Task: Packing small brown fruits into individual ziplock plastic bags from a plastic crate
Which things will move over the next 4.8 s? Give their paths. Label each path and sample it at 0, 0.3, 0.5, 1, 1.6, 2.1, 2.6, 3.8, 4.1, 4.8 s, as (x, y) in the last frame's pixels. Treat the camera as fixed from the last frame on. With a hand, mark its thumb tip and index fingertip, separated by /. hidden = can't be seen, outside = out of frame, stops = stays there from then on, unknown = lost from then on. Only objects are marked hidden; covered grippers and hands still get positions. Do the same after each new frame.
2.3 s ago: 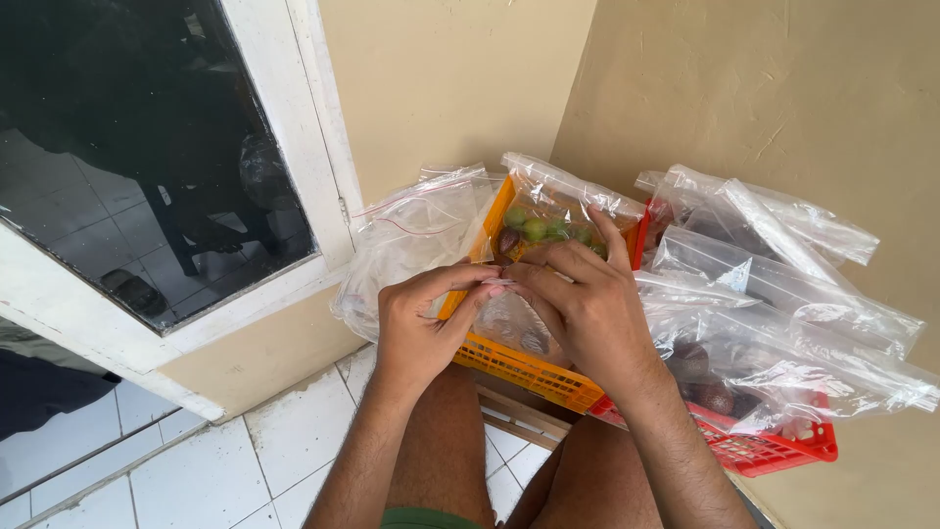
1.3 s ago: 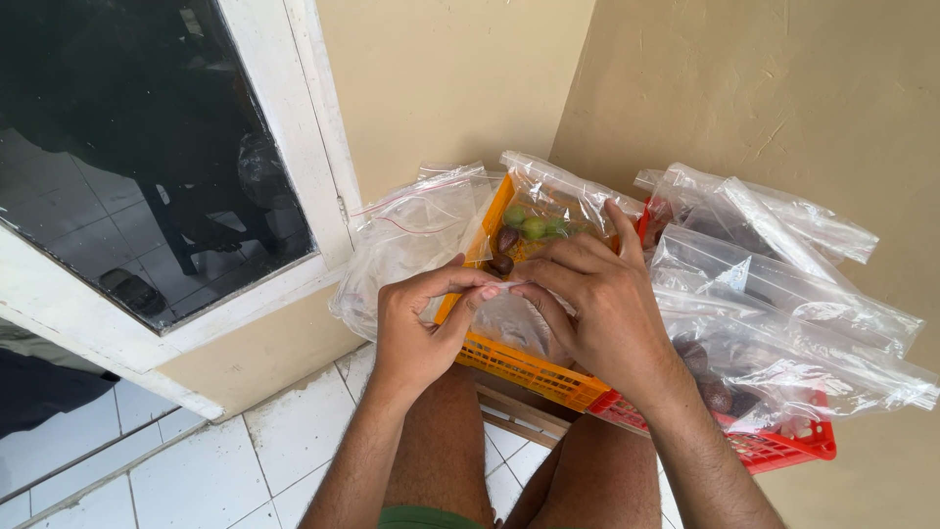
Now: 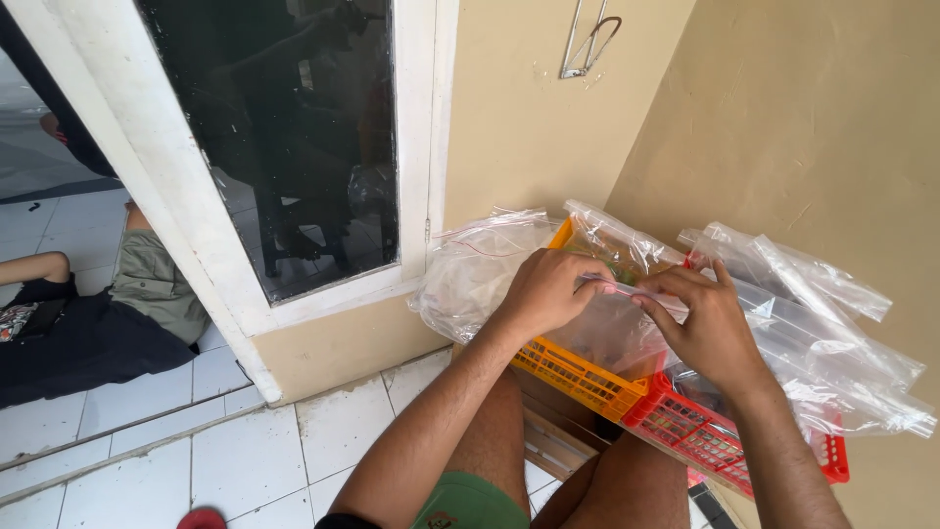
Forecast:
clear ziplock bag of brown fruits: (609, 329) (606, 327) (609, 323) (617, 313) (608, 328) (603, 330) (610, 333) (611, 305) (613, 304) (620, 293)
left hand: (605, 284)/(613, 287) (595, 278)/(602, 278) (595, 274)/(599, 269) (593, 257)/(601, 255) (622, 289)/(601, 293) (618, 315)/(598, 322) (621, 310)/(585, 321) (554, 243)/(557, 243) (555, 240)/(556, 240) (557, 232)/(559, 231)
right hand: (631, 298)/(631, 289) (649, 302)/(650, 297) (662, 296)/(663, 293) (699, 289)/(699, 288) (657, 304)/(667, 312) (625, 322)/(635, 312) (642, 318)/(648, 312) (737, 307)/(737, 308) (737, 302)/(736, 303) (741, 290)/(742, 287)

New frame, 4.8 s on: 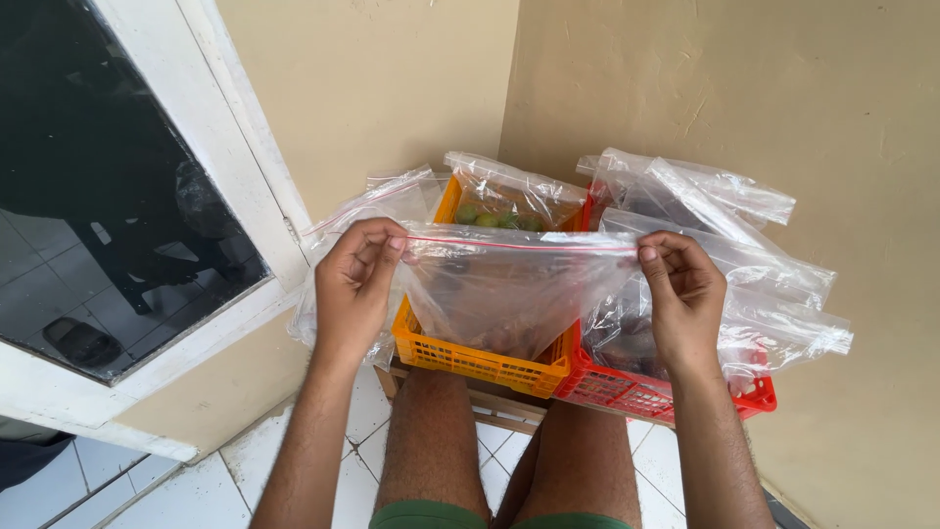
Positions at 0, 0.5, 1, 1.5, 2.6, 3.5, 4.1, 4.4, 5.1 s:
clear ziplock bag of brown fruits: (502, 291) (500, 298) (499, 294) (494, 297) (497, 311) (494, 324) (496, 325) (497, 331) (483, 328)
left hand: (397, 237)/(401, 233) (405, 248)/(404, 248) (420, 284)/(414, 252) (399, 246)/(405, 226) (414, 283)/(424, 272) (414, 308)/(425, 301) (427, 324)/(429, 310) (424, 312)/(425, 320) (426, 314)/(440, 308)
right hand: (644, 243)/(644, 240) (636, 255)/(630, 252) (600, 280)/(612, 244) (614, 253)/(608, 241) (585, 287)/(582, 271) (577, 300)/(571, 290) (582, 302)/(561, 294) (558, 318)/(559, 307) (549, 312)/(510, 287)

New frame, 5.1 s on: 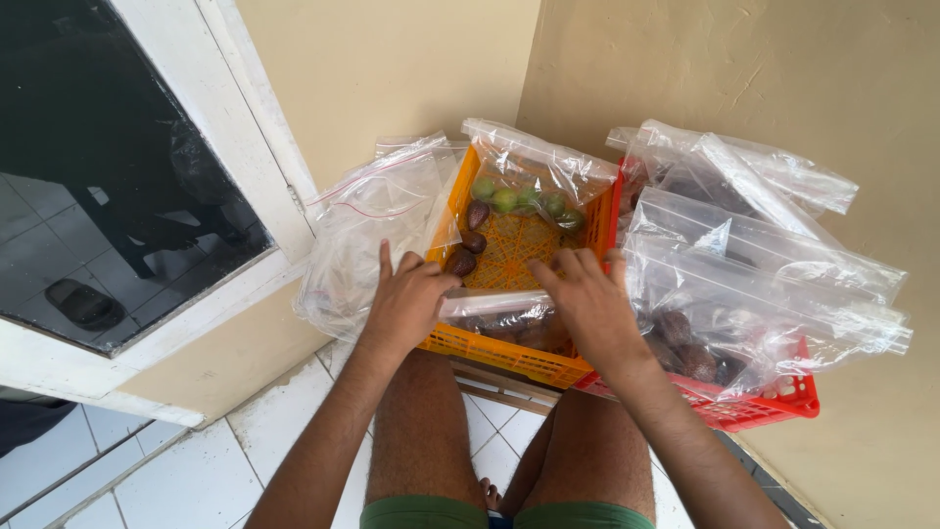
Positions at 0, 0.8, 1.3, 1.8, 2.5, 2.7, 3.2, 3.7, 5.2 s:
clear ziplock bag of brown fruits: (504, 317) (511, 300) (545, 204) (543, 210) (552, 204) (554, 203) (562, 226) stops
empty clear ziplock bag: (376, 231) (376, 231) (376, 231) (376, 231) (396, 240) (383, 227) (397, 211) (446, 260) (501, 350)
left hand: (444, 300)/(459, 293) (449, 290)/(469, 259) (448, 287)/(450, 238) (455, 280)/(447, 233) (376, 198)/(375, 202) (369, 130)/(364, 133) (464, 234)/(496, 257) (469, 429)/(427, 390) (387, 318)/(394, 312)
right hand: (578, 305)/(536, 275) (475, 313)/(478, 277) (529, 203)/(541, 175) (514, 210)/(526, 179) (512, 209)/(507, 194) (511, 202)/(505, 190) (549, 204)/(517, 174) (545, 218)/(564, 176) (604, 415)/(592, 407)

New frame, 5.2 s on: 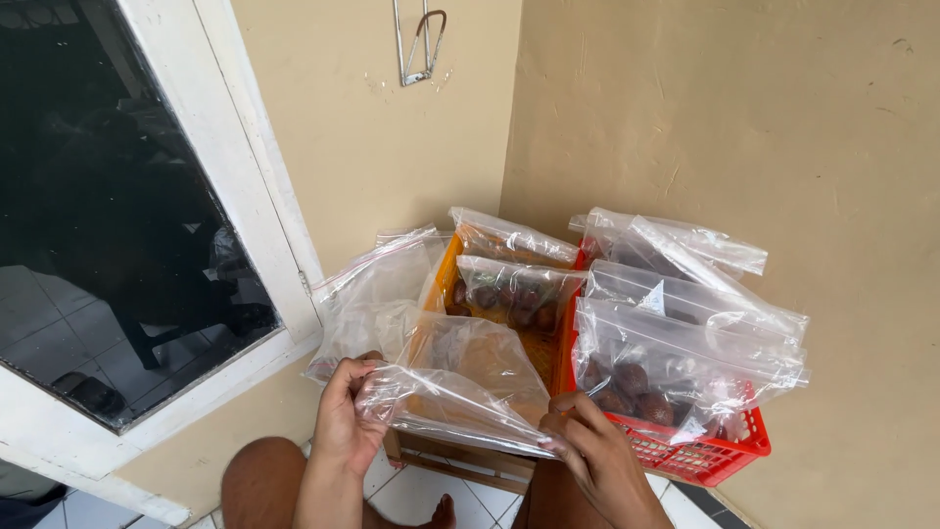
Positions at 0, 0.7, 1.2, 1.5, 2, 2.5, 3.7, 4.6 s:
empty clear ziplock bag: (463, 382) (472, 375) (488, 355) (480, 353) (500, 361) (472, 369) (469, 377) (471, 383)
left hand: (371, 365)/(378, 362) (383, 364)/(396, 358) (398, 373)/(392, 369) (380, 365)/(375, 363) (392, 368)/(399, 353) (372, 375)/(374, 374) (359, 377)/(366, 364) (374, 368)/(380, 366)
right hand: (552, 436)/(545, 434) (576, 415)/(567, 384) (590, 381)/(589, 362) (583, 370)/(575, 367) (599, 383)/(597, 354) (558, 397)/(579, 382) (565, 406)/(568, 378) (571, 386)/(567, 395)

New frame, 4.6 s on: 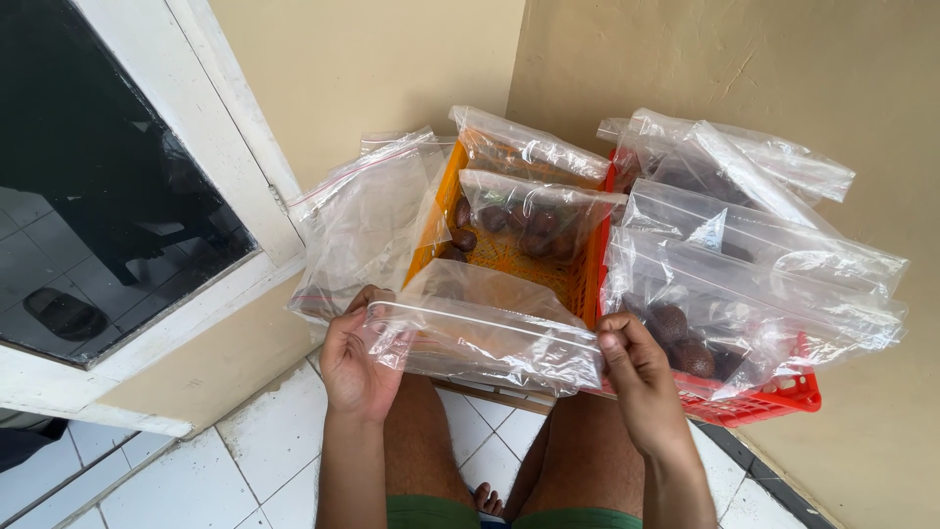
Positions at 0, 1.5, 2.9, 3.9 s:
empty clear ziplock bag: (485, 329) (498, 363) (494, 350) (486, 363)
left hand: (365, 313)/(372, 310) (405, 363)/(417, 366) (414, 405)/(377, 348) (378, 359)/(401, 356)
right hand: (606, 335)/(599, 344) (584, 375)/(556, 378) (583, 423)/(608, 351) (584, 388)/(572, 372)

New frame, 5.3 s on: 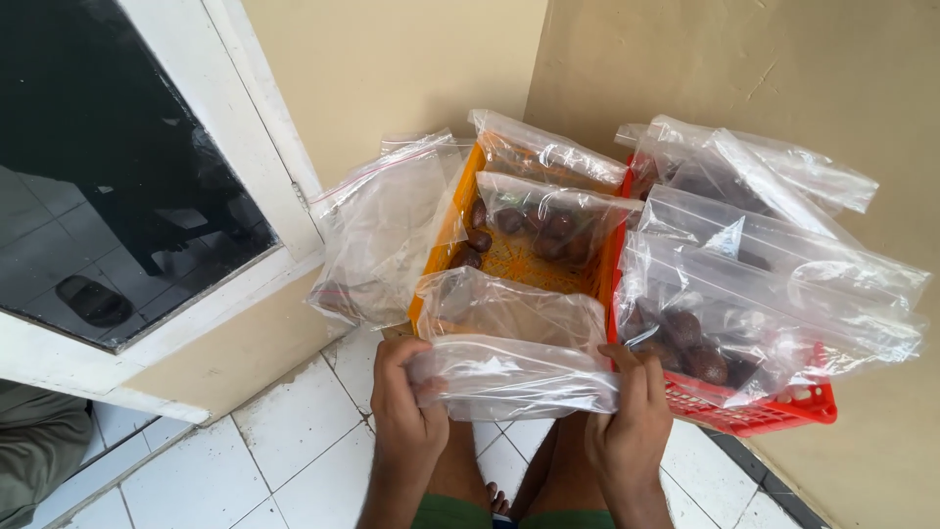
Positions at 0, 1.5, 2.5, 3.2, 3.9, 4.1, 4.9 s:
empty clear ziplock bag: (511, 353) (495, 408) (533, 268) (526, 285) (535, 290) stops
left hand: (420, 376)/(425, 346) (392, 370)/(408, 364) (451, 266)/(471, 223) (494, 306)/(497, 269) (488, 301)/(502, 291) (491, 298)/(502, 282) (420, 246)/(438, 214)
right hand: (614, 393)/(606, 348) (598, 393)/(578, 386) (628, 287)/(578, 298) (577, 313)/(555, 267) (548, 326)/(511, 291) (544, 323)/(518, 297) (463, 321)/(465, 320)

